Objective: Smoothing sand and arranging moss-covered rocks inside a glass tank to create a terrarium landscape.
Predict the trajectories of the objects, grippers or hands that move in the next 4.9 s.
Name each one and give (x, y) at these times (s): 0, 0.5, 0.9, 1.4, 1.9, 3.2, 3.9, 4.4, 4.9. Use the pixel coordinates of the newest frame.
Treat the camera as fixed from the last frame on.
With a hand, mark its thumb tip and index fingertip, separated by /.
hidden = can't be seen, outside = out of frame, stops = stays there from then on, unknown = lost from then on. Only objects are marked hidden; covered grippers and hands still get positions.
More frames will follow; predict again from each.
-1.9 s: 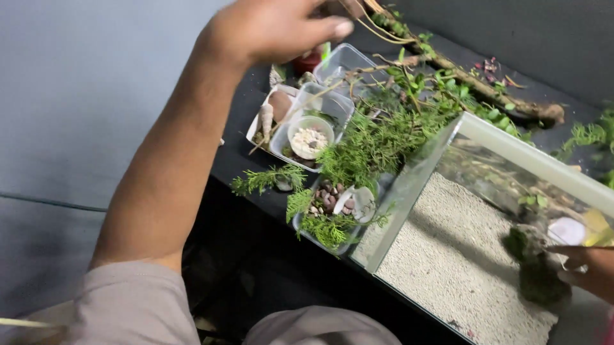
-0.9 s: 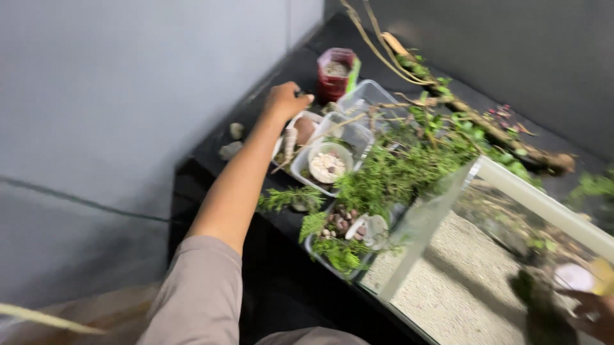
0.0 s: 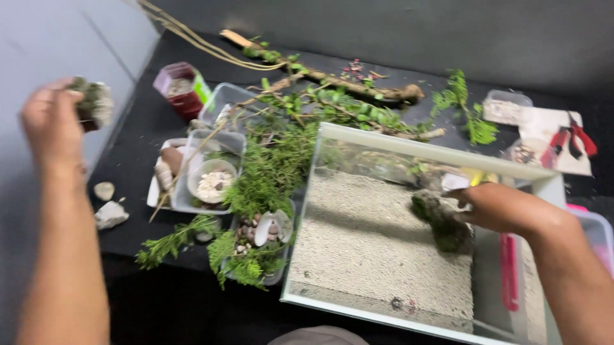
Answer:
small moss-covered pale rock: (91, 103) (366, 136) (422, 186) (423, 185) (426, 187) (401, 181) (330, 248) (324, 252) hidden
left hand: (77, 96)/(77, 80) (343, 141)/(355, 112) (414, 188)/(417, 175) (412, 199)/(411, 204) (412, 194)/(422, 196) (395, 191)/(399, 181) (330, 239)/(332, 220) (316, 228)/(310, 219) (321, 243)/(322, 237)
right hand: (460, 216)/(452, 208) (467, 216)/(447, 200) (461, 209)/(465, 205) (465, 207)/(475, 207) (468, 212)/(479, 212) (475, 212)/(463, 207) (461, 217)/(463, 211) (460, 218)/(450, 205) (460, 218)/(451, 205)

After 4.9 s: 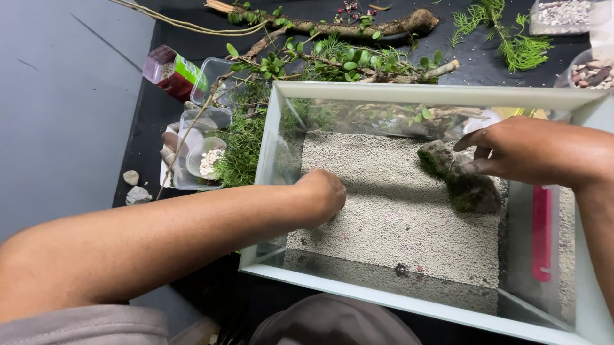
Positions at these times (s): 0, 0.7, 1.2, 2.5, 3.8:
left hand: (311, 209)/(314, 203) (312, 211)/(316, 207) (311, 203)/(312, 203) (303, 221)/(307, 196) (315, 184)/(319, 166)

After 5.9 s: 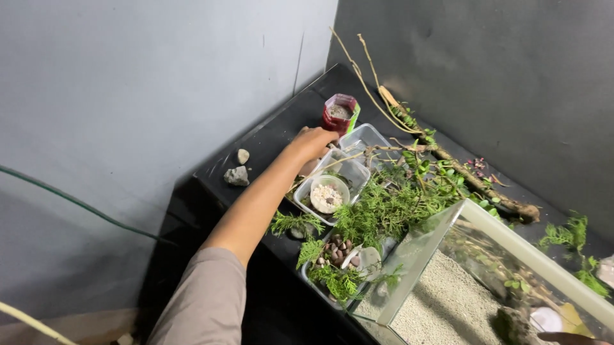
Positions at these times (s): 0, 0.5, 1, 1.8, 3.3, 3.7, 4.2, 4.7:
round dark mossy rock: hidden (331, 141) (358, 125) (480, 307) hidden (380, 334) (384, 325) (387, 316)
left hand: (327, 150)/(334, 145) (328, 141)/(333, 136) (356, 123)/(357, 117) (484, 301)/(473, 297) (408, 322)/(401, 325) (405, 322)/(404, 324) (410, 328)/(407, 313) (406, 296)/(404, 286)

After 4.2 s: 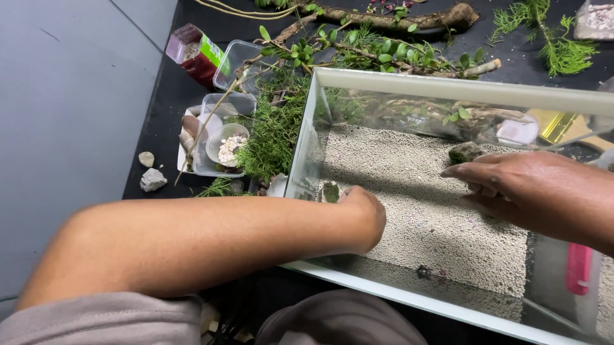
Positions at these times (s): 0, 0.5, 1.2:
left hand: (357, 233)/(356, 218) (338, 207)/(339, 196) (339, 210)/(342, 204)

